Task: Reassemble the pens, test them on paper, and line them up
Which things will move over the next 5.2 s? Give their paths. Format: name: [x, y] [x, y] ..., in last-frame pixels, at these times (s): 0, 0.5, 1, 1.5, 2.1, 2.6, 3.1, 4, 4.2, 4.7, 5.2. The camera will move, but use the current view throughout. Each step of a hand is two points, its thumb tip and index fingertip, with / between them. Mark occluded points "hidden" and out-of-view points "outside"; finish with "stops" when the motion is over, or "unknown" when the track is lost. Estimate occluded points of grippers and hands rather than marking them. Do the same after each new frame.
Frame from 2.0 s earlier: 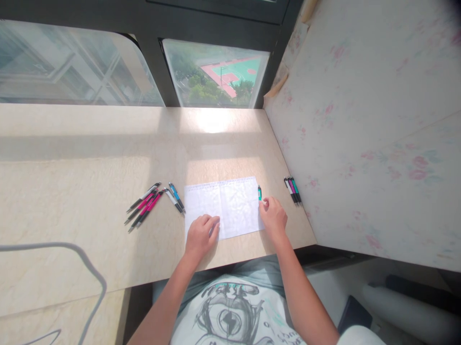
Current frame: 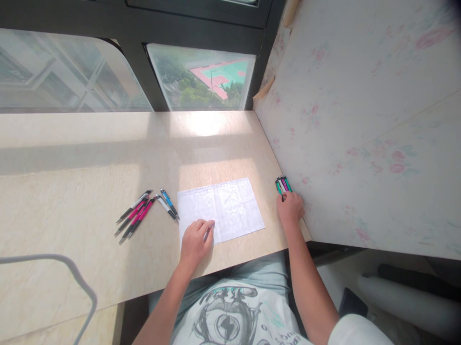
blue pen (barrel): [169, 201] [169, 201] [169, 201] [169, 201] [169, 201] [170, 200] [174, 193] [230, 234] [232, 233] [260, 215] [263, 214]
left hand: [211, 230]/[215, 225] [211, 229]/[214, 225] [210, 230]/[215, 226] [203, 228]/[207, 222] [173, 213]/[170, 215] [176, 204]/[168, 202] [175, 199]/[171, 189] [234, 234]/[234, 234] [235, 233]/[231, 239] [212, 229]/[212, 235] [212, 229]/[211, 234]
right hand: [282, 196]/[283, 197] [283, 194]/[284, 193] [284, 193]/[284, 193] [258, 205]/[256, 208] [252, 213]/[251, 218] [250, 214]/[248, 219] [251, 214]/[249, 218] [231, 216]/[227, 218] [227, 221]/[221, 224] [269, 199]/[266, 211] [276, 200]/[274, 211]

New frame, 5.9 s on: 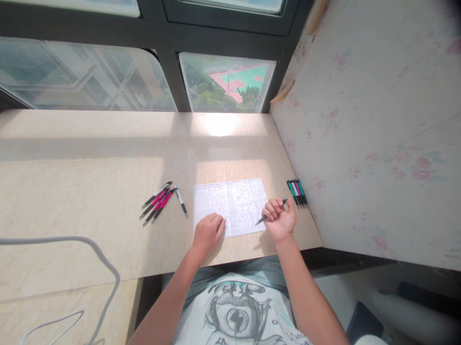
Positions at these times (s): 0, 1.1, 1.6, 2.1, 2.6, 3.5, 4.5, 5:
blue pen (barrel): [273, 211] [230, 213] [227, 211] [221, 213] [222, 213] [221, 214] stops
black pen grip section: hidden hidden hidden hidden hidden hidden [235, 216] [245, 209]
left hand: [224, 222]/[223, 227] [230, 214]/[232, 210] [224, 208]/[228, 211] [219, 209]/[222, 210] [219, 210]/[223, 209] [220, 212]/[223, 212] [219, 213]/[222, 213] [216, 214]/[218, 212]
right hand: [288, 198]/[283, 208] [249, 207]/[246, 222] [244, 211]/[241, 219] [242, 213]/[241, 215] [239, 216]/[240, 208] [241, 211]/[238, 217] [239, 217]/[238, 216] [247, 211]/[246, 206]

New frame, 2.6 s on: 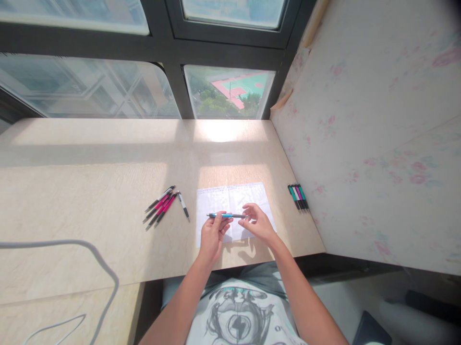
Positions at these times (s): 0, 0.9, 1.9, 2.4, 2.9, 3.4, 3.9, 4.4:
blue pen (barrel): [223, 217] [223, 218] [222, 219] [220, 217] [217, 214] stops
black pen grip section: hidden hidden [237, 220] [246, 213] [256, 203] [243, 201] [250, 200] [247, 201]
left hand: [221, 214]/[225, 213] [222, 216]/[225, 216] [221, 217]/[224, 217] [218, 218]/[220, 216] [214, 216]/[217, 214] stops
right hand: [240, 219]/[241, 212] [242, 215]/[240, 221] [240, 221]/[240, 220] [248, 215]/[247, 210] [258, 206]/[259, 201] [247, 204]/[244, 201] [252, 204]/[251, 201] [255, 205]/[253, 205]

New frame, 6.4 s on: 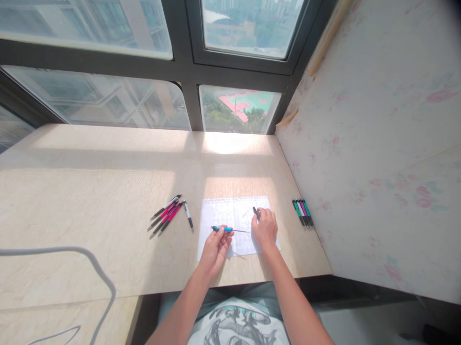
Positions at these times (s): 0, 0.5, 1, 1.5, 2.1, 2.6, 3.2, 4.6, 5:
blue pen (barrel): [223, 229] [223, 229] [223, 232] [212, 229] [216, 236] [215, 235] [216, 234] [207, 229] [211, 236]
thin ink refill: [238, 231] [238, 231] [238, 236] [227, 231] [232, 239] [231, 237] [233, 236] [250, 221] [247, 215]
left hand: [224, 230]/[225, 227] [224, 230]/[225, 228] [226, 232]/[225, 231] [214, 228]/[214, 227] [218, 235]/[218, 233] [218, 234]/[218, 233] [218, 233]/[218, 232] [209, 229]/[210, 228] [215, 235]/[215, 234]
right hand: [258, 216]/[258, 212] [257, 217]/[257, 211] [248, 238]/[244, 238] [256, 229]/[253, 229] [254, 216]/[252, 214] [253, 215]/[253, 215] [254, 215]/[254, 214] [256, 232]/[257, 237] [251, 225]/[254, 230]

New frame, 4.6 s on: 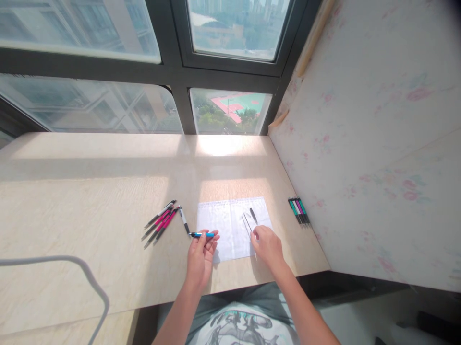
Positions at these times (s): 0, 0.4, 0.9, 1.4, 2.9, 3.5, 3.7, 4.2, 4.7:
blue pen (barrel): [204, 235] [209, 241] [223, 236] [216, 236] [217, 242] [217, 241] [222, 241] [232, 246] [226, 234]
left hand: [206, 234]/[207, 233] [212, 240]/[213, 239] [227, 237]/[226, 235] [222, 235]/[222, 235] [221, 241]/[222, 240] [221, 241]/[221, 240] [226, 240]/[223, 237] [233, 248]/[236, 243] [228, 241]/[224, 229]
right hand: [254, 234]/[256, 239] [249, 227]/[252, 232] [236, 238]/[231, 239] [236, 238]/[234, 242] [242, 222]/[238, 221] [240, 232]/[236, 231] [232, 247]/[230, 247] [233, 245]/[230, 240] [233, 249]/[233, 250]

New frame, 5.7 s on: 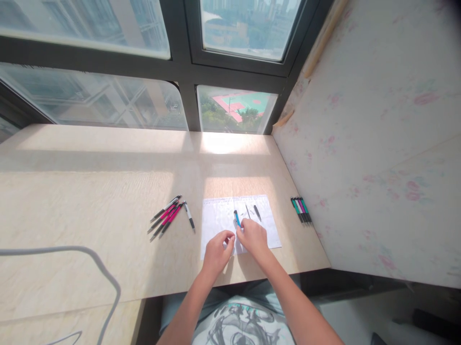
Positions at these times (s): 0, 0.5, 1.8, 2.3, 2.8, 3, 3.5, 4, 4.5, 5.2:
blue pen (barrel): [237, 218] [235, 215] [235, 215] [235, 215] [230, 215] [225, 232] [213, 232] [217, 232] [220, 230] [226, 232]
left hand: [234, 239]/[236, 240] [233, 243]/[236, 245] [228, 239]/[231, 239] [227, 237]/[231, 233] [227, 235]/[225, 229] [229, 234]/[228, 231] [212, 231]/[214, 231] [216, 232]/[219, 231] [219, 229]/[220, 229] [227, 232]/[229, 232]
right hand: [241, 227]/[243, 229] [248, 223]/[249, 230] [268, 231]/[265, 232] [255, 225]/[253, 223] [235, 225]/[237, 224] [233, 238]/[233, 236] [246, 218]/[243, 213] [240, 228]/[238, 228] [233, 241]/[230, 241] [241, 237]/[237, 237]

